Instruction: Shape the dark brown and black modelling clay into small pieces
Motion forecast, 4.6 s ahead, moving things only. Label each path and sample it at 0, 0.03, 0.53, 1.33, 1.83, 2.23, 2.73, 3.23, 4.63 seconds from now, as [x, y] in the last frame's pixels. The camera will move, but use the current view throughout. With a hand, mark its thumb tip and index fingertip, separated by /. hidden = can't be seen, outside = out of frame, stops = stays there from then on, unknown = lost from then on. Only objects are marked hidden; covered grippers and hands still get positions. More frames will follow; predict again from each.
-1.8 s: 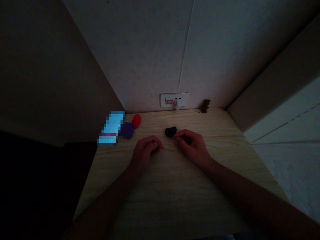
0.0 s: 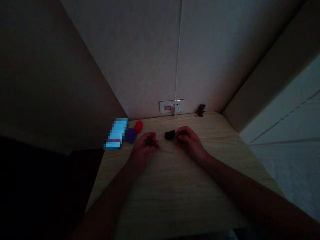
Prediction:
dark brown modelling clay: [149, 142] [150, 142] [150, 138] [165, 141] [167, 145] [165, 141] [168, 144] [166, 145] [167, 141]
left hand: [157, 146]/[155, 135] [158, 146]/[156, 135] [158, 138]/[153, 129] [170, 146]/[162, 135] [169, 146]/[165, 139] [170, 145]/[165, 139] [168, 146]/[167, 140] [163, 140]/[165, 144] [171, 148]/[170, 149]
right hand: [177, 134]/[178, 133] [177, 134]/[178, 133] [163, 154]/[160, 146] [169, 146]/[164, 139] [170, 148]/[165, 146] [171, 144]/[168, 137] [172, 140]/[172, 147] [168, 152]/[169, 142] [173, 142]/[173, 148]

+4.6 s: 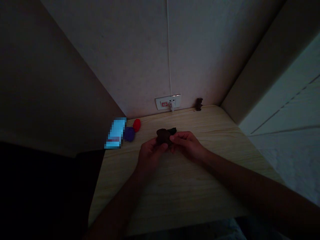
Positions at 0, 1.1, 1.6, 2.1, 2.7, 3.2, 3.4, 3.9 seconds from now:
dark brown modelling clay: [164, 137] [166, 143] [169, 147] [165, 140] stops
left hand: [168, 144]/[168, 145] [167, 142]/[166, 140] [165, 141]/[166, 141] [162, 140]/[156, 130] [164, 143]/[165, 139] [166, 143]/[167, 137] [166, 143]/[162, 134] [166, 143]/[161, 134]
right hand: [170, 137]/[170, 144] [169, 143]/[168, 143] [170, 141]/[170, 145] [166, 150]/[165, 140] [169, 145]/[167, 144] [174, 138]/[174, 138] [170, 144]/[169, 139] [165, 150]/[164, 139]

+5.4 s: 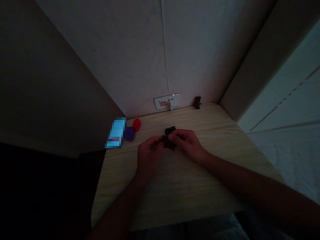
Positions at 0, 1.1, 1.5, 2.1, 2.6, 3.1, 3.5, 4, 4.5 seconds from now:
left hand: [165, 142]/[167, 140] [172, 144]/[165, 136] [166, 141]/[161, 130] [166, 142]/[167, 139] [163, 138]/[162, 139] [166, 140]/[164, 138] [165, 140]/[165, 138] [166, 140]/[162, 133] [166, 142]/[165, 135]
right hand: [168, 137]/[168, 142] [168, 139]/[170, 129] [168, 140]/[166, 133] [166, 148]/[167, 139] [170, 136]/[169, 137] [168, 141]/[170, 131] [167, 143]/[166, 130] [168, 146]/[167, 137] [166, 144]/[167, 141]

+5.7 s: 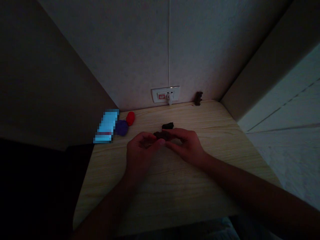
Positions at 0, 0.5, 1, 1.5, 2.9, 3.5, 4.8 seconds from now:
left hand: [164, 140]/[156, 138] [164, 141]/[161, 133] [164, 139]/[162, 134] [163, 139]/[162, 131] [163, 139]/[162, 136] [165, 140]/[161, 131] [165, 138]/[162, 134]
right hand: [163, 145]/[161, 132] [162, 146]/[160, 130] [166, 138]/[165, 134] [165, 141]/[162, 135] [165, 139]/[163, 137] stops

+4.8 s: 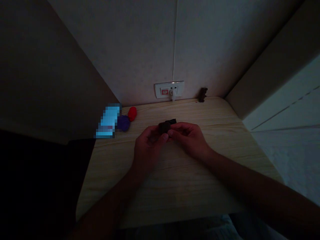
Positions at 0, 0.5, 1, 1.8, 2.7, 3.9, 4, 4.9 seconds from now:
dark brown modelling clay: [165, 129] [165, 135] [165, 135] [165, 138] [163, 137] [162, 138] [163, 137] [163, 132]
left hand: [168, 134]/[165, 130] [170, 139]/[170, 138] [171, 140]/[170, 137] [167, 137]/[171, 136] [169, 136]/[168, 135] [167, 136]/[168, 136] [167, 135]/[167, 134] [168, 136]/[166, 133]
right hand: [167, 134]/[168, 129] [167, 137]/[168, 136] [169, 134]/[169, 130] [167, 136]/[170, 135] [167, 136]/[168, 135] [167, 139]/[167, 136] [167, 136]/[169, 136] [168, 133]/[168, 126]

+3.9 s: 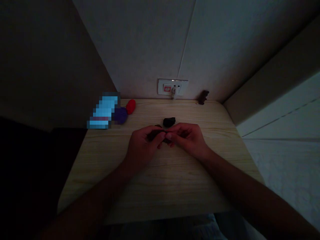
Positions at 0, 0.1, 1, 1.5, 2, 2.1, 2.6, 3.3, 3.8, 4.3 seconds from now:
dark brown modelling clay: [161, 135] [162, 134] [162, 129] [165, 130] [164, 129] [163, 128] [166, 130] [165, 132] [167, 128] [165, 129]
left hand: [166, 133]/[166, 133] [167, 132]/[166, 131] [167, 133]/[165, 130] [166, 136]/[168, 126] [166, 131]/[163, 124] [166, 132]/[163, 125] [168, 131]/[164, 127] [164, 128]/[164, 123] [167, 133]/[165, 123] [164, 130]/[165, 120]
right hand: [166, 136]/[166, 133] [167, 133]/[168, 133] [168, 131]/[168, 123] [171, 131]/[172, 125] [168, 135]/[168, 126] [166, 137]/[168, 125] [166, 135]/[168, 127] [169, 132]/[166, 122] [168, 132]/[168, 125] [168, 132]/[170, 128]

